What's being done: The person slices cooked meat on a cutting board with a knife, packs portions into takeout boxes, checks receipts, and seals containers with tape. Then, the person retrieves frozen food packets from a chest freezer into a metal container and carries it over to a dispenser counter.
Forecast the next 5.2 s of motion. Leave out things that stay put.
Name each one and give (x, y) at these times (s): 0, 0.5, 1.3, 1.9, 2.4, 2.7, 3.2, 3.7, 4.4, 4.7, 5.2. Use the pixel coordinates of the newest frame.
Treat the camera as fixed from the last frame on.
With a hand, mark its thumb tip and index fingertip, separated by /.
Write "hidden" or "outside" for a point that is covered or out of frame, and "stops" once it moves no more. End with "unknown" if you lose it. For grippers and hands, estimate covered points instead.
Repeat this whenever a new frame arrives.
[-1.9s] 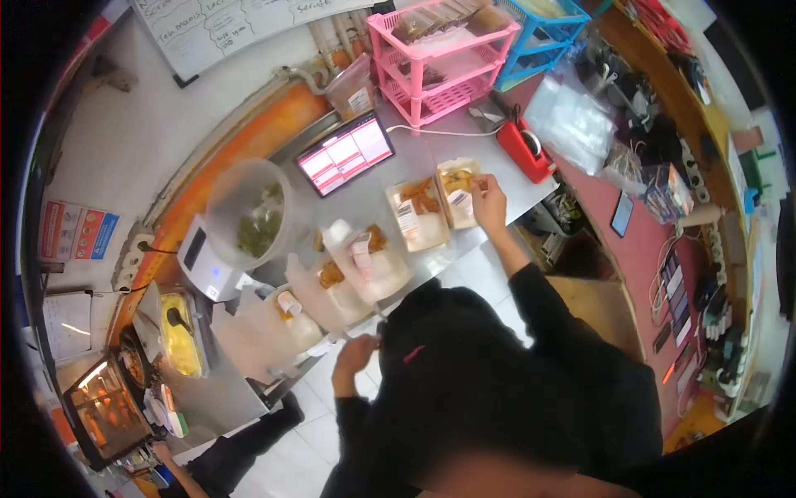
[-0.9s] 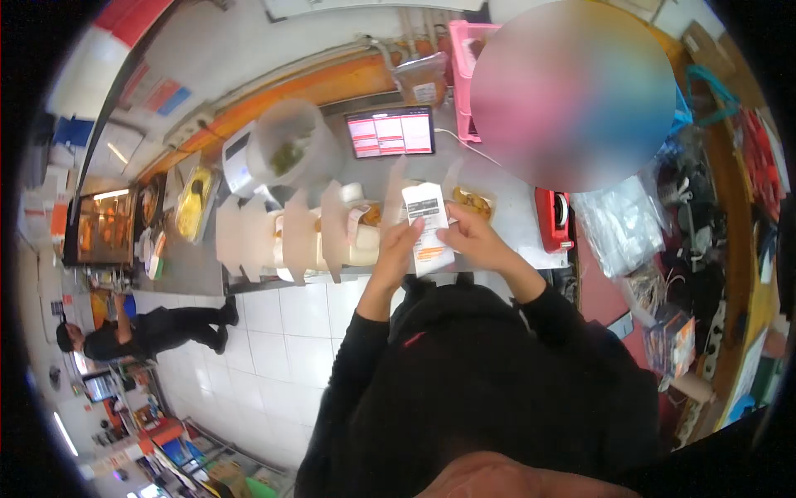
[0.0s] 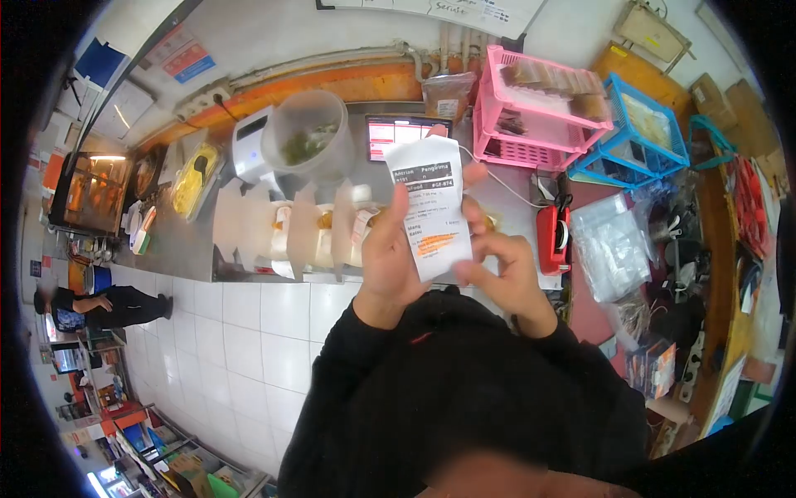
white receipt with orange highlights: (430, 208) (354, 173) (510, 200) (512, 156) (519, 155) (509, 150) (504, 138) (503, 136) (507, 135) (517, 134) (517, 135)
single brown sauce sachet: hidden hidden hidden (538, 170) (538, 179) (528, 177) (521, 168) (519, 166) (521, 163) (528, 162) (529, 164)
black-handled scissors: (557, 199) (557, 199) (557, 199) (557, 199) (564, 192) (597, 202) (560, 181) (552, 172) (554, 167) stops
left hand: (392, 180)/(431, 137) (339, 154)/(367, 125) (506, 185)/(511, 175) (526, 160)/(518, 156) (529, 172)/(524, 164) (519, 166)/(514, 158) (516, 154)/(511, 139) (513, 153)/(511, 138) (517, 152)/(515, 135) (526, 153)/(526, 134) (527, 153)/(526, 135)
right hand: (463, 257)/(461, 260) (522, 127)/(532, 131) (531, 108)/(533, 104) (551, 151)/(552, 141) (572, 193)/(577, 201) (614, 204)/(601, 200) (574, 195)/(562, 185) (560, 187)/(550, 177) stops

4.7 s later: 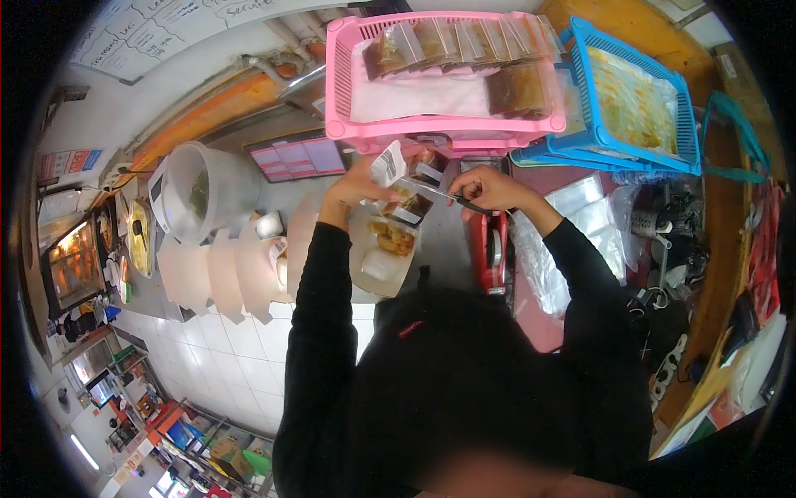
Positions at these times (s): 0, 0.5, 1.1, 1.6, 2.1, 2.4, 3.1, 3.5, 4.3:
white receipt with orange highlights: (388, 166) (388, 165) (400, 139) (360, 285) (403, 378) (459, 427) (504, 470) (498, 474) (394, 421)
single brown sauce sachet: (408, 207) (411, 207) (406, 244) (402, 276) (430, 379) (475, 422) (514, 459) (510, 462) (485, 417)
strip of brown sauce sachets: (428, 167) (428, 165) (417, 134) (407, 110) stops
black-handled scissors: (456, 199) (459, 201) (529, 252) (495, 211) hidden hidden hidden hidden (486, 215)
left hand: (398, 201)/(412, 151) (400, 200)/(413, 151) (432, 137)/(407, 119) (398, 298)/(360, 258) (419, 388)/(409, 359) (469, 431)/(467, 414) (510, 469)/(511, 462) (505, 471)/(506, 467) (401, 427)/(397, 401)
right hand: (465, 220)/(454, 204) (466, 219)/(454, 205) (520, 255)/(525, 247) (502, 218)/(499, 213) (518, 410)/(525, 407) (546, 458)/(552, 461) (565, 440)/(577, 440) (569, 438)/(580, 440) (493, 414)/(491, 413)

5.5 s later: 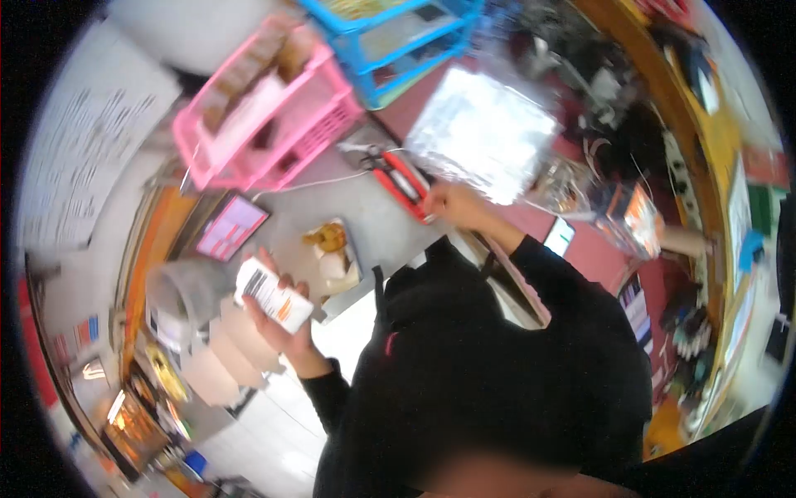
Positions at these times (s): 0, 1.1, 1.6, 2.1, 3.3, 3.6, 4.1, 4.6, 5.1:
white receipt with orange highlights: (274, 296) (235, 362) (237, 353) (244, 347) (265, 327) (273, 322) (330, 248) (367, 216) (309, 214)
single brown sauce sachet: hidden (180, 457) (185, 459) hidden hidden hidden (307, 284) (321, 281) (336, 299)
black pen: hidden (358, 138) (357, 188) (284, 391) (389, 159) (372, 157) hidden hidden hidden
left hand: (248, 296)/(251, 258) (196, 407)/(175, 350) (192, 398)/(174, 343) (198, 396)/(182, 337) (222, 356)/(215, 306) (241, 346)/(232, 311) (314, 265)/(314, 254) (335, 262)/(330, 263) (345, 287)/(327, 296)
right hand: (433, 211)/(434, 211) (370, 155)/(369, 141) (353, 111)/(330, 129) (267, 392)/(263, 387) (375, 171)/(389, 164) (374, 169)/(383, 158) (312, 250)/(314, 247) (364, 226)/(351, 215) (311, 223)/(294, 213)

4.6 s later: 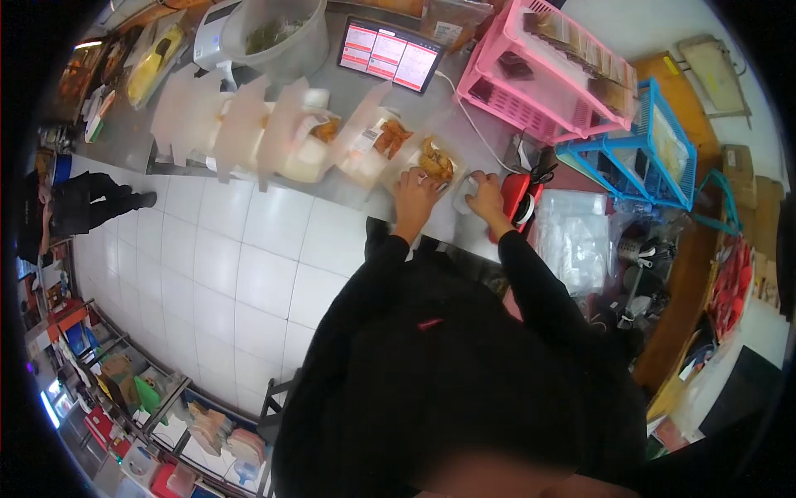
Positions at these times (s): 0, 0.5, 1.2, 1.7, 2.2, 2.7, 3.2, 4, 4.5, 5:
white receipt with orange highlights: (471, 188) (452, 135) (463, 137) stops
orange and blue takeout box: (427, 168) (421, 174) (444, 205) (447, 214) (449, 210) (443, 211) (453, 209) (465, 214) (472, 207) (460, 206)
single brown sauce sachet: (433, 188) (436, 216) (436, 216) (436, 216) (436, 216) hidden hidden hidden hidden hidden
left hand: (435, 187)/(430, 182) (409, 207)/(384, 193) (405, 211)/(394, 188) (418, 169)/(418, 167) (415, 191)/(411, 195) (424, 201)/(415, 181) (422, 226)/(453, 220) (438, 232)/(464, 188) (452, 227)/(463, 180) (451, 208)/(453, 190)
right hand: (471, 194)/(474, 176) (457, 145)/(460, 123) (474, 226)/(486, 212) (479, 188)/(482, 191) (481, 211)/(479, 206) (475, 208)/(483, 202) (453, 237)/(450, 204) (531, 227)/(530, 228) (492, 259)/(493, 264) (468, 209)/(470, 228)

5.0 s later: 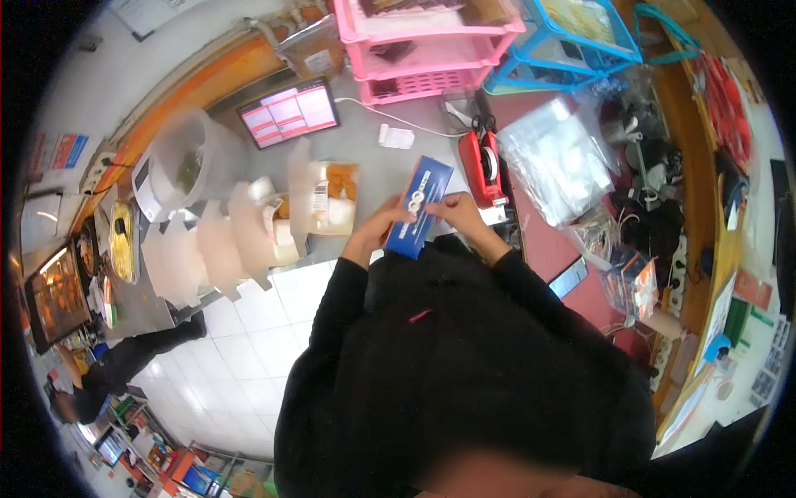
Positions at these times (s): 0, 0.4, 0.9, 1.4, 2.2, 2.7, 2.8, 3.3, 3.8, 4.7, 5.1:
white receipt with orange highlights: (396, 137) (393, 137) (419, 218) (416, 213) (415, 211) (414, 205) (413, 206) (414, 197) stops
white receipt with orange highlights: (320, 197) (320, 197) (320, 197) (320, 197) (320, 197) (320, 197) (320, 197) (320, 197) (302, 229) (185, 295) (169, 310)
black pen: hidden hidden hidden hidden hidden hidden hidden (484, 117) (513, 119) (244, 322) (189, 318)
left hand: (411, 215)/(409, 195) (414, 226)/(391, 188) (413, 221)/(404, 199) (420, 234)/(405, 199) (419, 236)/(400, 192) (419, 235)/(388, 189) (419, 233)/(389, 189) (396, 204)/(361, 193) (276, 221)/(294, 201) (135, 316)/(160, 243) (129, 326)/(138, 266)
right hand: (427, 206)/(442, 219) (394, 126)/(391, 127) (427, 235)/(423, 221) (515, 181)/(514, 180) (496, 233)/(504, 231) (427, 210)/(440, 190) (450, 198)/(457, 180) (475, 136)/(485, 133) (504, 124)/(503, 120) (225, 314)/(230, 290) (182, 313)/(192, 308)

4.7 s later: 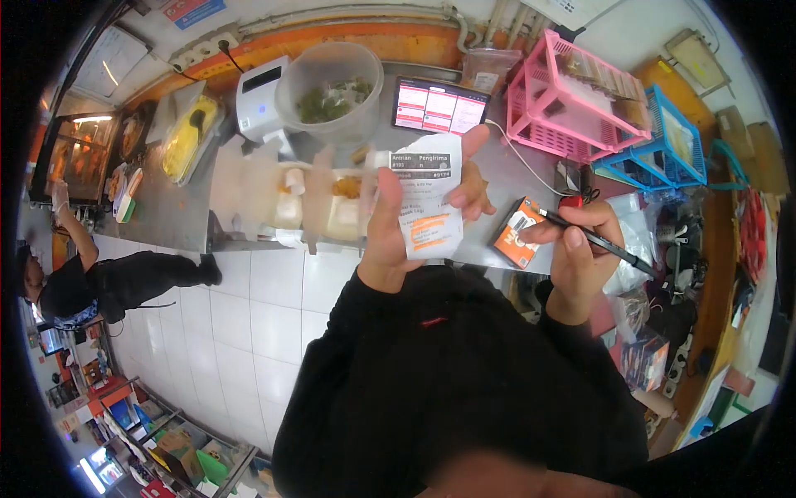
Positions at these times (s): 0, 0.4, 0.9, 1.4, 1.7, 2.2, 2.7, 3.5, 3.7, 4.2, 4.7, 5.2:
white receipt with orange highlights: (427, 197) (363, 204) (232, 231) (171, 155) (193, 131) (169, 168) (180, 181) (182, 182) (180, 183) (170, 193) (302, 203) (451, 225)
black pen: (597, 240) (544, 212) (350, 130) (186, 133) (190, 136) (196, 141) (182, 159) (174, 155) (181, 151) (226, 95) (528, 212) (510, 221)
black scoop: (197, 121) (197, 121) (197, 121) (194, 119) (187, 116) (203, 137) (190, 160) (177, 171) (184, 167) (221, 118) (495, 204) (482, 214)
clear plastic tray lid: (190, 137) (190, 137) (190, 137) (178, 140) (195, 136) (186, 157) hidden hidden hidden (191, 141) stops
left hand: (371, 170)/(476, 127) (292, 186)/(391, 125) (228, 223)/(232, 204) (169, 155)/(161, 153) (185, 141)/(180, 128) (165, 168)/(152, 163) (180, 185)/(162, 183) (180, 186)/(163, 184) (178, 186)/(162, 184) (172, 182)/(163, 175) (444, 242)/(449, 240) (450, 230)/(452, 218)
right hand: (572, 229)/(562, 214) (517, 205)/(495, 209) (324, 152)/(312, 151) (192, 137)/(193, 111) (184, 122)/(184, 112) (198, 136)/(201, 129) (183, 160)/(192, 154) (175, 163)/(180, 166) (183, 158)/(187, 162) (225, 109)/(236, 124) (515, 218)/(512, 238) (495, 226)/(492, 239)

